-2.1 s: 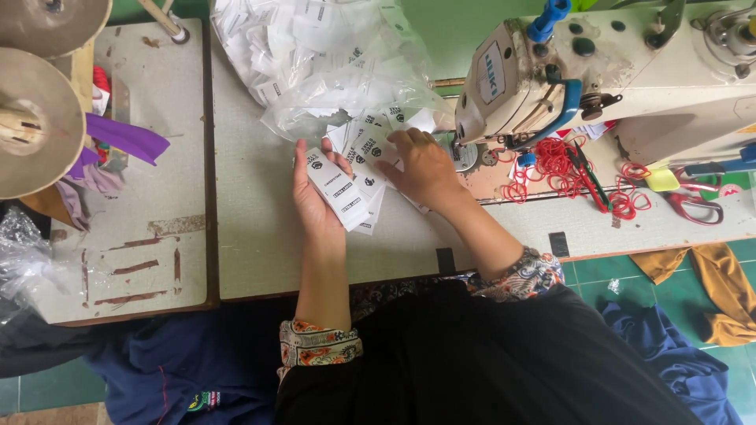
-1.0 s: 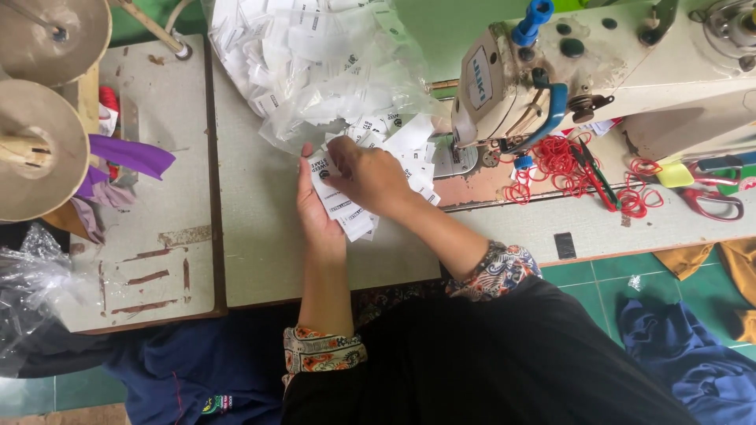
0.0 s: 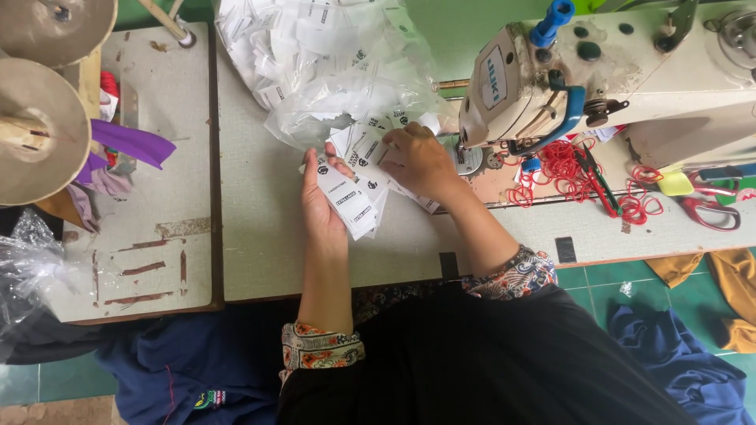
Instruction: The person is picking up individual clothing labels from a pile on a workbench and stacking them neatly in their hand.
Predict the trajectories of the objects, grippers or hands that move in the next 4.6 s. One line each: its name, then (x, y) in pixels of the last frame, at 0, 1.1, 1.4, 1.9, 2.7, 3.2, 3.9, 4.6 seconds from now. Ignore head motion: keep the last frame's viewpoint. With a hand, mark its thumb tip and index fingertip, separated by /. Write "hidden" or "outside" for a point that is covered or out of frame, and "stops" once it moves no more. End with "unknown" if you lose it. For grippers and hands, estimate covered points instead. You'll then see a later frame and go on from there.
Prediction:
stack of white clothing labels: (345, 198) (355, 206) (352, 200) (348, 195) (344, 194) (350, 200) (360, 206) (361, 207)
white printed clothing label: (385, 159) (385, 146) (352, 188) hidden hidden hidden hidden hidden
left hand: (311, 154)/(312, 150) (357, 156)/(347, 144) (320, 148)/(323, 143) (309, 153)/(312, 145) (309, 155)/(304, 146) (328, 153)/(324, 153) (363, 155)/(348, 153) (362, 160)/(349, 156)
right hand: (389, 163)/(389, 143) (380, 146)/(387, 104) (368, 183)/(359, 175) (392, 147)/(386, 139) (387, 159)/(390, 146) (378, 168)/(380, 145) (372, 173)/(374, 143) (380, 164)/(372, 124)

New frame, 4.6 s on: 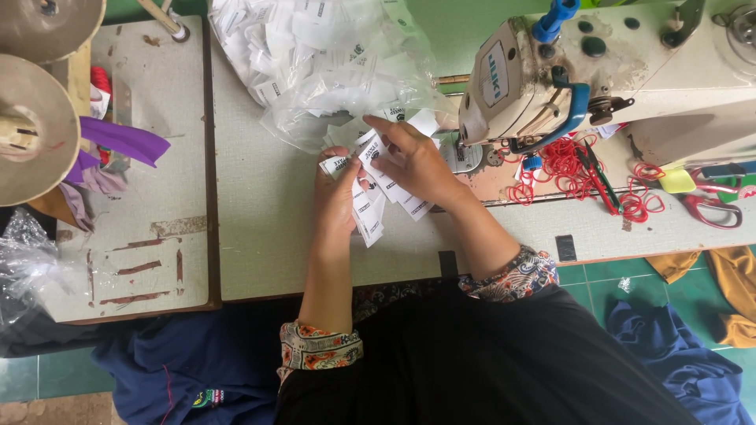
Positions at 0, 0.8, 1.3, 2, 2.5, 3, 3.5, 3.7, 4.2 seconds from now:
stack of white clothing labels: (359, 205) (357, 204) (346, 196) (347, 193) (354, 202) (348, 195) (348, 204) (349, 201) (353, 205)
white printed clothing label: (383, 170) (359, 187) hidden hidden hidden hidden hidden hidden hidden
white printed clothing label: hidden hidden (395, 181) (394, 178) (354, 195) (351, 191) hidden hidden hidden
left hand: (360, 158)/(347, 154) (314, 145)/(333, 148) (312, 150)/(310, 139) (311, 149)/(311, 144) (309, 151)/(322, 134) (313, 157)/(310, 145) (324, 160)/(319, 143) (325, 159)/(317, 141) (333, 154)/(329, 142)
right hand: (378, 162)/(369, 122) (351, 166)/(340, 143) (371, 130)/(363, 121) (375, 150)/(370, 144) (335, 153)/(332, 138) (384, 143)/(370, 124) (383, 147)/(373, 135) (380, 146)/(366, 136) (382, 149)/(375, 142)

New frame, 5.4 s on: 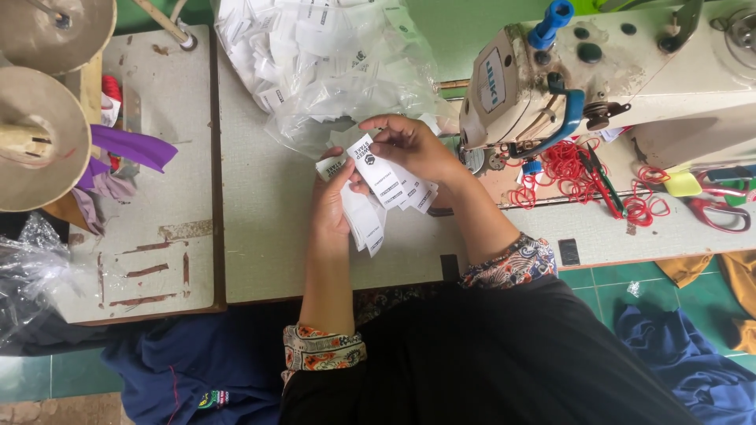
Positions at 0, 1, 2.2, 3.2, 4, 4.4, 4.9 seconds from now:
white printed clothing label: hidden hidden hidden (383, 181) (380, 166) (382, 169) (343, 196)
left hand: (354, 160)/(342, 150) (361, 163)/(349, 152) (323, 150)/(322, 148) (329, 157)/(324, 154) (364, 162)/(346, 155) (360, 162)/(344, 155) (307, 154)/(316, 143)
right hand: (372, 153)/(361, 131) (375, 152)/(356, 147) (379, 148)/(366, 141) (380, 157)/(381, 152) (370, 151)/(361, 137) (368, 153)/(358, 134) (328, 171)/(331, 151)

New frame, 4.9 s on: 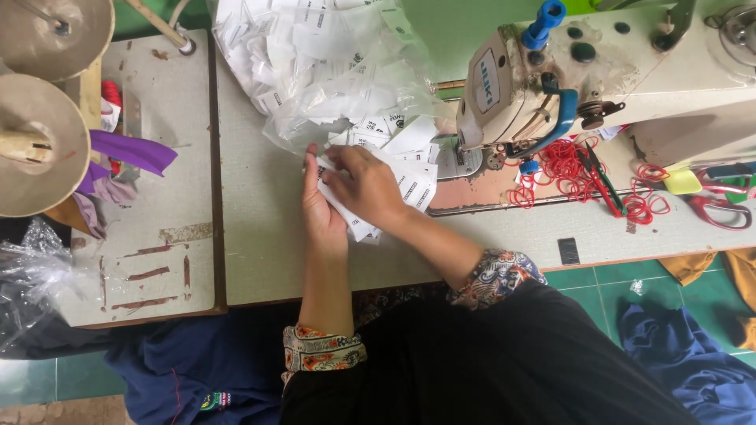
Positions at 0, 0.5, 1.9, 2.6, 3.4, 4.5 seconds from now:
stack of white clothing labels: (347, 210) (328, 188) (335, 198) stops
left hand: (305, 157)/(313, 146) (285, 165)/(287, 152) (290, 162)/(290, 153) (299, 160)/(302, 143) (294, 160)/(294, 148) (290, 161)/(301, 151)
right hand: (326, 173)/(328, 153) (334, 216)/(325, 185) (389, 173)/(387, 157) (384, 156)/(373, 158) (362, 147)/(358, 143) (363, 155)/(358, 154)

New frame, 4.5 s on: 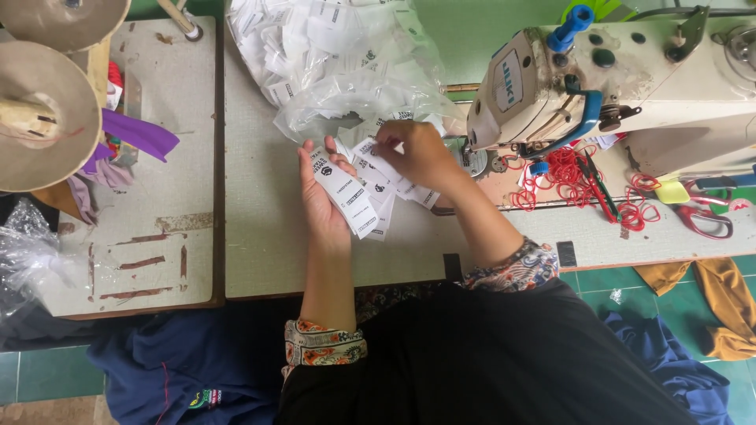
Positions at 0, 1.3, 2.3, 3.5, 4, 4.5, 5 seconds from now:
stack of white clothing labels: (345, 194) (344, 193) (359, 204) (366, 206) (366, 207) (362, 200) (348, 189)
white printed clothing label: (384, 164) (375, 163) (377, 161) (378, 168) (390, 166) (355, 183) hidden
left hand: (301, 151)/(312, 142) (295, 154)/(308, 144) (346, 153)/(336, 143) (360, 158)/(343, 147) (364, 158)/(347, 143) (310, 153)/(333, 138) (303, 150)/(311, 142)
right hand: (378, 147)/(373, 147) (383, 168)/(384, 153) (377, 157)/(374, 141) (381, 161)/(370, 123) (383, 160)/(366, 119) (354, 168)/(351, 146) (366, 232)/(342, 166)

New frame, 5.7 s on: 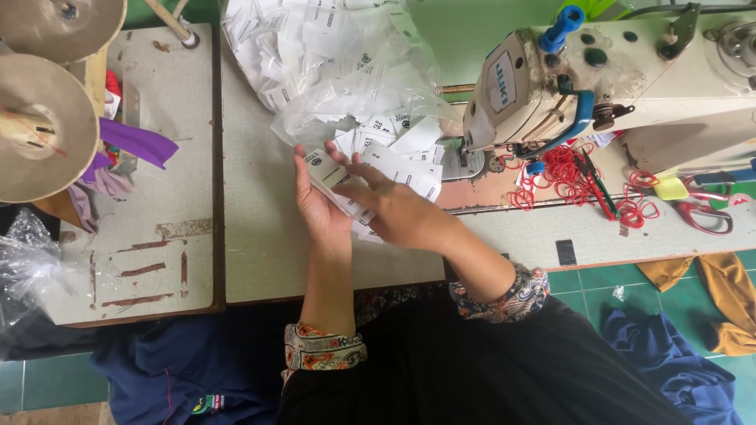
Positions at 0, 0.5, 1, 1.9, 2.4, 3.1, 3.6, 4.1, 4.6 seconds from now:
stack of white clothing labels: (335, 185) (339, 197) (342, 198) (344, 222) (347, 222) (336, 221) (338, 222) (341, 225) (347, 236)
white printed clothing label: hidden (387, 174) (380, 174) (374, 171) (367, 187) hidden hidden hidden hidden
white printed clothing label: hidden hidden hidden hidden hidden (391, 169) (378, 171) (367, 178) (346, 189)
left hand: (295, 158)/(304, 145) (296, 159)/(291, 150) (303, 160)/(294, 150) (319, 183)/(314, 167) (319, 183)/(315, 171) (301, 187)/(303, 172) (297, 186)/(308, 171) (310, 187)/(312, 173) (331, 185)/(320, 166)
right hand: (373, 214)/(336, 189) (384, 178)/(386, 163) (389, 176)/(387, 161) (386, 172)/(380, 160) (364, 183)/(369, 177) (392, 170)/(394, 158) (387, 168)/(388, 167) (364, 166)/(360, 165) (345, 180)/(344, 174)

